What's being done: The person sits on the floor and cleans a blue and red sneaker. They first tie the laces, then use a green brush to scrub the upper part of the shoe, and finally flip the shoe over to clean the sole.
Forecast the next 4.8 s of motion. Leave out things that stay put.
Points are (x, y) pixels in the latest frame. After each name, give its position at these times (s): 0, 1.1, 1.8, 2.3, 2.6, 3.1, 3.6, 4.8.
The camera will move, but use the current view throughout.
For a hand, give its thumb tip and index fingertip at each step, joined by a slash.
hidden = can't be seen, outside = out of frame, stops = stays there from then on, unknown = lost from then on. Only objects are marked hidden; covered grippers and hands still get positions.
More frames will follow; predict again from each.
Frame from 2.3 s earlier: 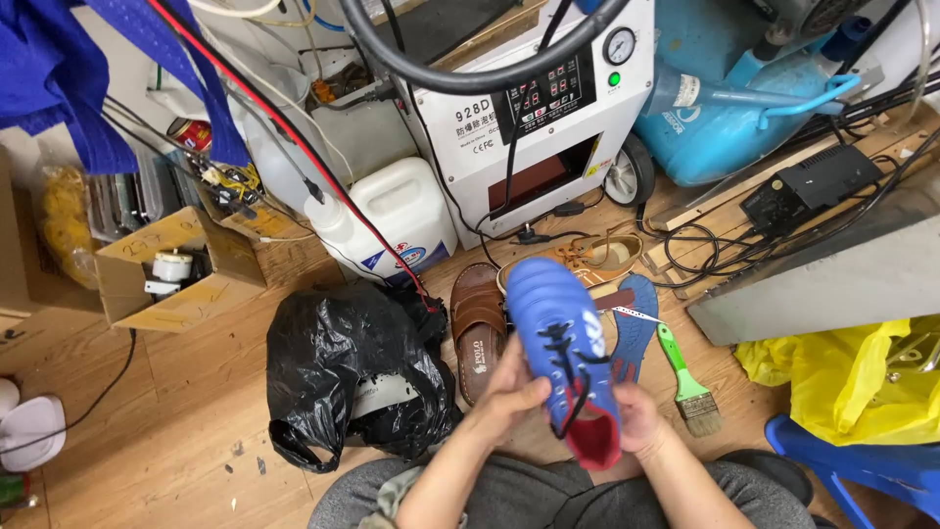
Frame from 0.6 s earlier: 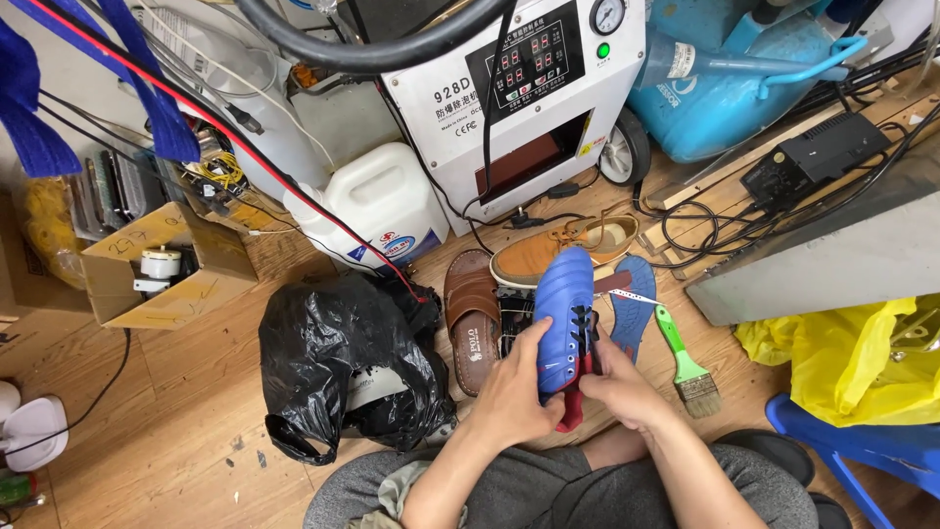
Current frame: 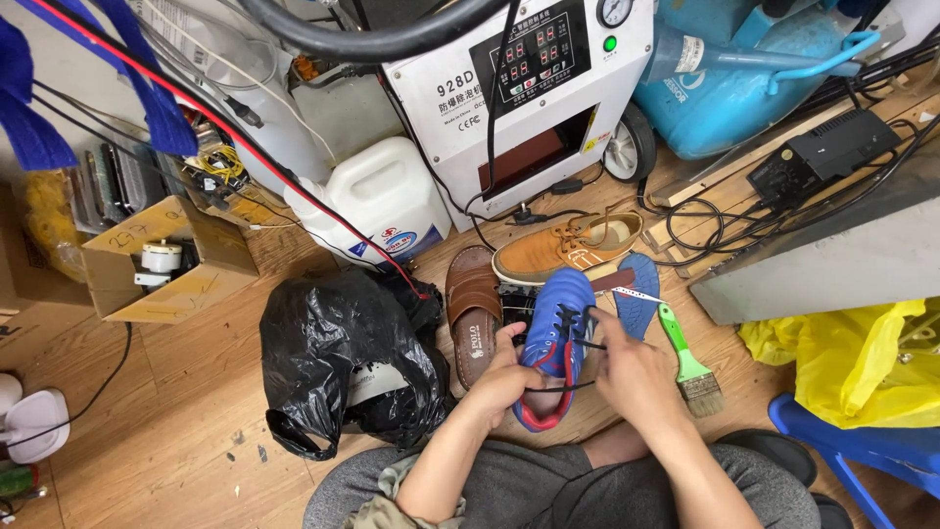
blue and red sneaker: (555, 347) (514, 299) (539, 304) (542, 309) (505, 303) (519, 311) (559, 327) (558, 328)
black shoelace: (573, 338) (586, 328) (558, 315) (559, 321) (584, 320) (637, 356) (566, 320) (563, 328)
left hand: (543, 384)/(522, 327) (490, 333)/(487, 304) (526, 345)/(507, 315) (529, 349)/(509, 313) (494, 342)/(475, 312) (499, 354)/(498, 305) (537, 363)/(528, 319) (536, 353)/(531, 330)
right hand: (608, 359)/(594, 315) (757, 387)/(729, 379) (579, 342)/(564, 342) (568, 358)/(570, 360) (710, 368)/(696, 382) (920, 447)/(891, 446) (603, 349)/(587, 328) (569, 368)/(570, 335)

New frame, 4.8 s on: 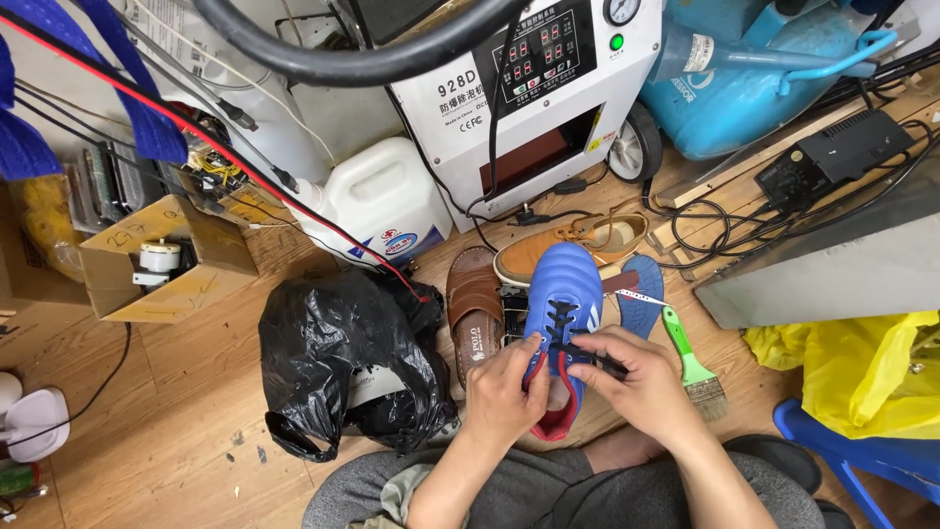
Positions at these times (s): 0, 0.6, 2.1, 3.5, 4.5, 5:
blue and red sneaker: (562, 335) (566, 342) (570, 338) (547, 326) (616, 294) (586, 306)
black shoelace: (567, 335) (562, 336) (571, 333) (542, 330) (627, 337) (580, 312)
left hand: (539, 360)/(535, 337) (536, 364)/(532, 348) (556, 374)/(546, 351) (512, 342)/(508, 349) outside (556, 357)/(563, 348)
right hand: (573, 377)/(575, 343) (576, 369)/(577, 360) (567, 366)/(572, 357) (557, 381)/(601, 333) (620, 357)/(636, 316) (606, 372)/(611, 321)

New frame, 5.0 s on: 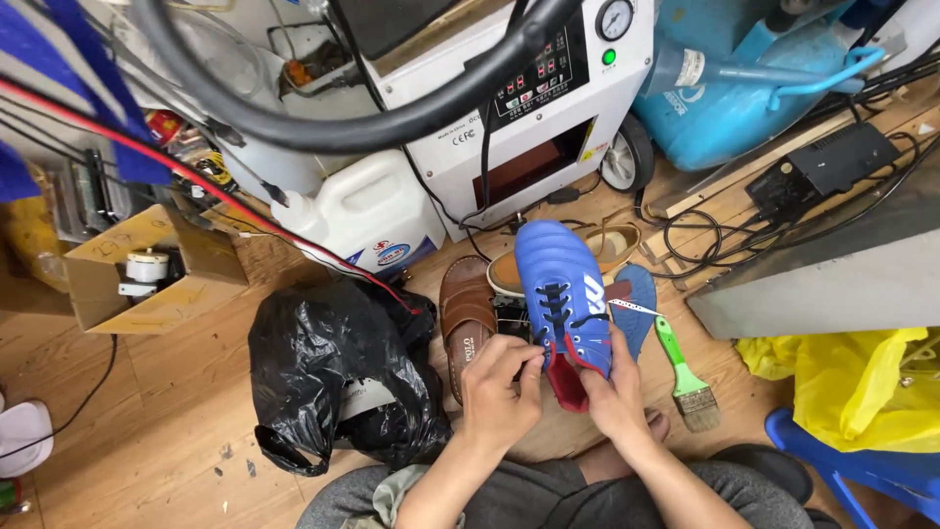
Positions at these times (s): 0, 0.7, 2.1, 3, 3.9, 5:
blue and red sneaker: (567, 309) (539, 323) (542, 325) (542, 320) (561, 309) (516, 359)
black shoelace: (557, 317) (530, 325) (532, 333) (524, 326) (546, 318) (525, 363)
left hand: (535, 362)/(541, 353) (528, 361)/(536, 359) (542, 374)/(550, 367) (549, 369)/(549, 352) (317, 480)/(335, 472) (515, 391)/(528, 346)
right hand: (588, 374)/(592, 323) (577, 385)/(571, 328) (583, 386)/(582, 329) (583, 376)/(601, 316) (591, 357)/(604, 318) (579, 396)/(549, 337)

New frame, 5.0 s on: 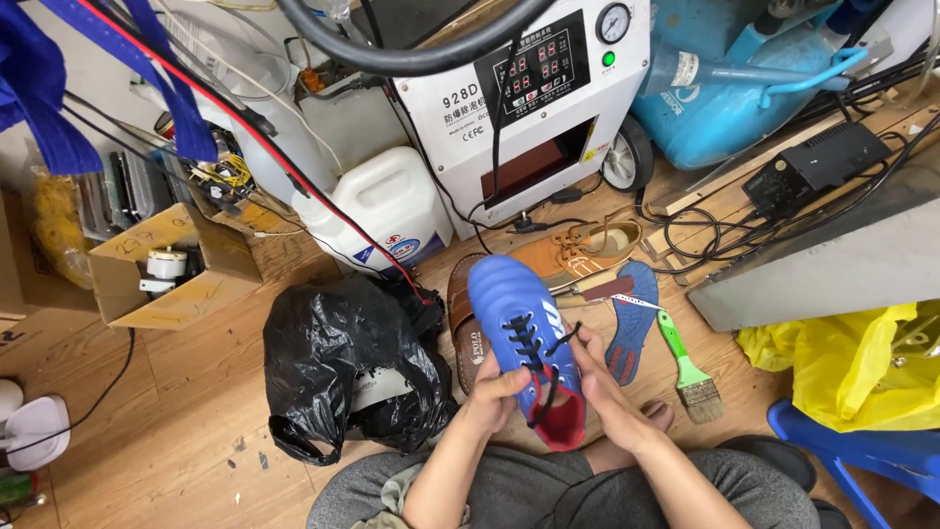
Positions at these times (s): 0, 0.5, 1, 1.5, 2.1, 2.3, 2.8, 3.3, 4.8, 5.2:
blue and red sneaker: (527, 348) (540, 359) (525, 343) (520, 342) (512, 333) (515, 334) (496, 327) (537, 330) (565, 341) (563, 338)
black shoelace: (536, 353) (565, 356) (648, 334) (633, 345) (545, 324) (536, 326) (575, 321) (552, 326) (567, 339) (566, 338)
left hand: (526, 378)/(538, 338) (555, 381)/(549, 343) (538, 341)/(528, 325) (532, 334)/(519, 324) (522, 332)/(516, 320) (528, 336)/(517, 313) (499, 323)/(494, 310) (560, 374)/(500, 305) (539, 374)/(542, 360) (535, 375)/(540, 360)
right hand: (589, 381)/(559, 331) (639, 323)/(610, 310) (922, 319)/(897, 338) (772, 390)/(766, 388) (560, 406)/(567, 408) (551, 402)/(559, 408) (679, 357)/(666, 360) (561, 371)/(549, 370) (563, 378)/(564, 374) (559, 373)/(558, 367)

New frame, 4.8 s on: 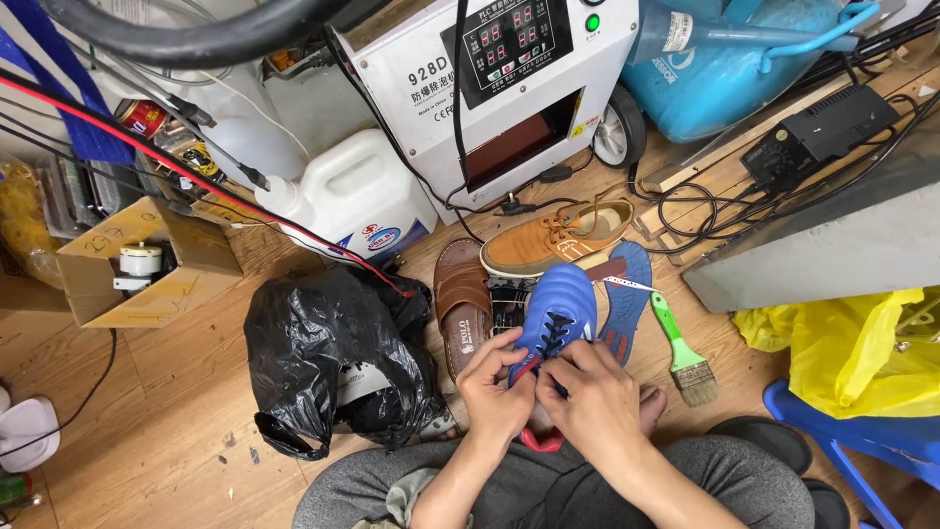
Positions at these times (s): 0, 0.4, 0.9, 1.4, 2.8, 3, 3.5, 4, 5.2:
blue and red sneaker: (552, 338) (549, 336) (559, 335) (554, 330) (527, 311) (550, 295) (547, 291) (532, 302) (521, 305)
black shoelace: (554, 336) (552, 336) (562, 329) (557, 329) (514, 326) (523, 320) (525, 320) (518, 308) (508, 308)
left hand: (525, 374)/(528, 358) (520, 376)/(525, 360) (533, 398)/(537, 367) (537, 377)/(536, 369) (439, 338)/(436, 339) (300, 418)/(268, 415) (476, 429)/(483, 414) (525, 365)/(530, 346) (534, 357)/(532, 346)
right hand: (550, 378)/(551, 374) (545, 374)/(544, 368) (544, 380)/(544, 369) (548, 377)/(547, 368) (547, 365)/(550, 345) (567, 349)/(571, 334) (566, 346)/(565, 329) (560, 357)/(553, 340) (548, 363)/(549, 343)

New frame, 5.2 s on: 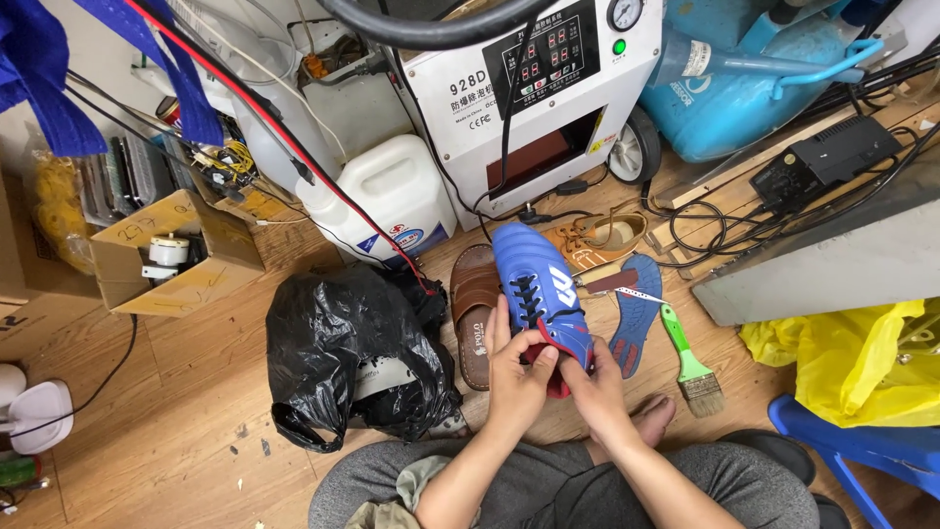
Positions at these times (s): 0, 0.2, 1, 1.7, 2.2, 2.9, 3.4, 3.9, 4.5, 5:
blue and red sneaker: (540, 304) (540, 304) (537, 296) (545, 311) (553, 306) (548, 321) (535, 348) (537, 339) (516, 335) (556, 350)
black shoelace: (529, 306) (526, 306) (524, 305) (527, 311) (536, 313) (560, 332) (556, 361) (571, 344) (657, 358) (566, 334)
left hand: (553, 353)/(551, 343) (555, 345)/(545, 348) (540, 341)/(530, 348) (542, 343)/(541, 346) (467, 382)/(471, 379) (502, 356)/(487, 302) (535, 390)/(537, 337) (563, 357)/(528, 309) (517, 328)/(517, 324) (541, 340)/(547, 328)
right hand: (564, 361)/(565, 342) (562, 360)/(569, 341) (563, 360)/(585, 330) (561, 367)/(580, 340) (575, 356)/(580, 345) (583, 374)/(567, 354) (623, 372)/(560, 360) (654, 278)/(628, 285) outside (614, 393)/(597, 359)

